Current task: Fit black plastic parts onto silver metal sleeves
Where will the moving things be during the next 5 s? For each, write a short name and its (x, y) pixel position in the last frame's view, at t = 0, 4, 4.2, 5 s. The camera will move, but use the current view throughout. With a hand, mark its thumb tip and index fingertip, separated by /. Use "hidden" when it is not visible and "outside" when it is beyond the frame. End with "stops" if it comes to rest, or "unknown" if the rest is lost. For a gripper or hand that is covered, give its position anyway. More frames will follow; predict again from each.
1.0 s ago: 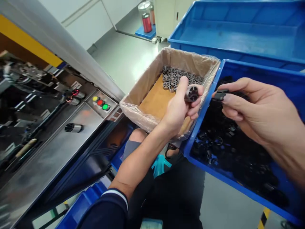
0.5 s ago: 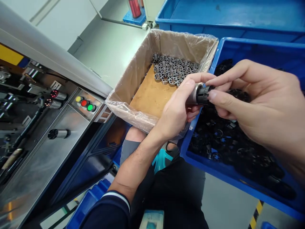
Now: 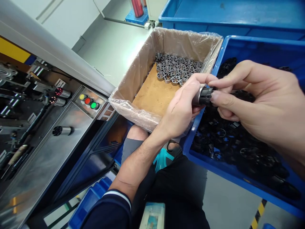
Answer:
silver metal sleeve: (197, 96) hidden (45, 151) (45, 151)
black plastic cap: hidden hidden (246, 74) (207, 99)
left hand: (203, 73)/(215, 86) (62, 124)/(40, 108) (149, 80)/(146, 71) (182, 36)/(182, 66)

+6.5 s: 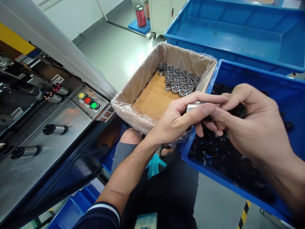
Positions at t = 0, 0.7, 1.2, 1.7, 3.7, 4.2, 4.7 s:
silver metal sleeve: (195, 108) (179, 103) (193, 102) (190, 108) (151, 120) (4, 160) (15, 155)
silver metal sleeve: (185, 120) (178, 120) hidden hidden hidden hidden (161, 101)
black plastic cap: (195, 105) (186, 101) (186, 98) hidden hidden hidden hidden
black plastic cap: (238, 111) (215, 111) (209, 108) (200, 109) hidden hidden hidden
black plastic cap: hidden hidden (246, 117) (236, 119) hidden hidden (242, 78)
left hand: (228, 102)/(226, 106) (152, 80)/(191, 103) (209, 82)/(205, 100) (207, 79)/(197, 103) (167, 126)/(154, 113) (47, 152)/(11, 146) (153, 77)/(169, 95)
right hand: (202, 107)/(225, 114) (206, 104)/(207, 105) (206, 108)/(207, 98) (196, 119)/(201, 98) unknown

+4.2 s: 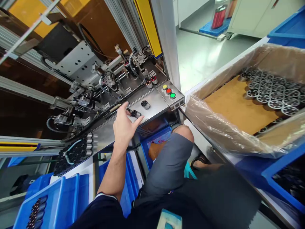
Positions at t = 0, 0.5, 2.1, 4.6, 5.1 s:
silver metal sleeve: hidden (268, 101) (300, 108) (135, 112) (135, 112)
left hand: (140, 116)/(129, 105) (263, 76)/(293, 96) outside (202, 102)/(198, 87) (252, 97)/(255, 86)

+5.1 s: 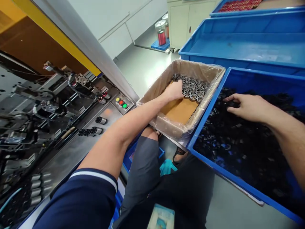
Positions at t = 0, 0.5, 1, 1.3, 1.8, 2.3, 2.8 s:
silver metal sleeve: hidden (178, 86) (194, 102) (196, 105) (196, 107) (189, 104) (195, 103)
silver metal sleeve: hidden (183, 79) (193, 116) (195, 116) (191, 116) (187, 115) (192, 115)
black plastic cap: hidden (225, 92) (204, 103) (201, 104) (202, 107) (194, 102) hidden
black plastic cap: hidden (242, 95) (230, 109) (228, 108) (230, 111) (239, 104) (214, 102)
left hand: (184, 97)/(184, 88) (181, 64)/(185, 77) (193, 85)/(204, 97) (201, 86)/(212, 98) (205, 93)/(206, 105) (185, 82)/(199, 109) (198, 85)/(208, 98)
right hand: (228, 107)/(224, 104) (211, 99)/(224, 96) (199, 110)/(207, 98) (199, 110)/(201, 98) (200, 113)/(202, 103) (231, 106)/(235, 92) (207, 106)/(210, 96)

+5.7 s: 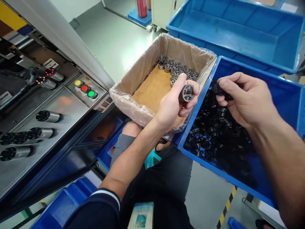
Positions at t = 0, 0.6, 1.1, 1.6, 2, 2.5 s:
silver metal sleeve: (188, 93) (193, 98) (189, 93) (190, 88) (194, 96) (195, 100)
black plastic cap: (222, 89) (201, 98) (200, 97) hidden hidden hidden
black plastic cap: hidden (223, 98) (230, 98) (219, 97) (206, 98) (202, 101)
left hand: (191, 59)/(196, 95) (199, 80)/(211, 91) (207, 73)/(216, 90) (197, 66)/(202, 77) (202, 71)/(209, 92) (207, 80)/(214, 94)
right hand: (213, 84)/(220, 84) (201, 97)/(201, 92) (214, 99)/(219, 82) (210, 99)/(222, 89) (207, 95)/(205, 88) (203, 97)/(203, 93)

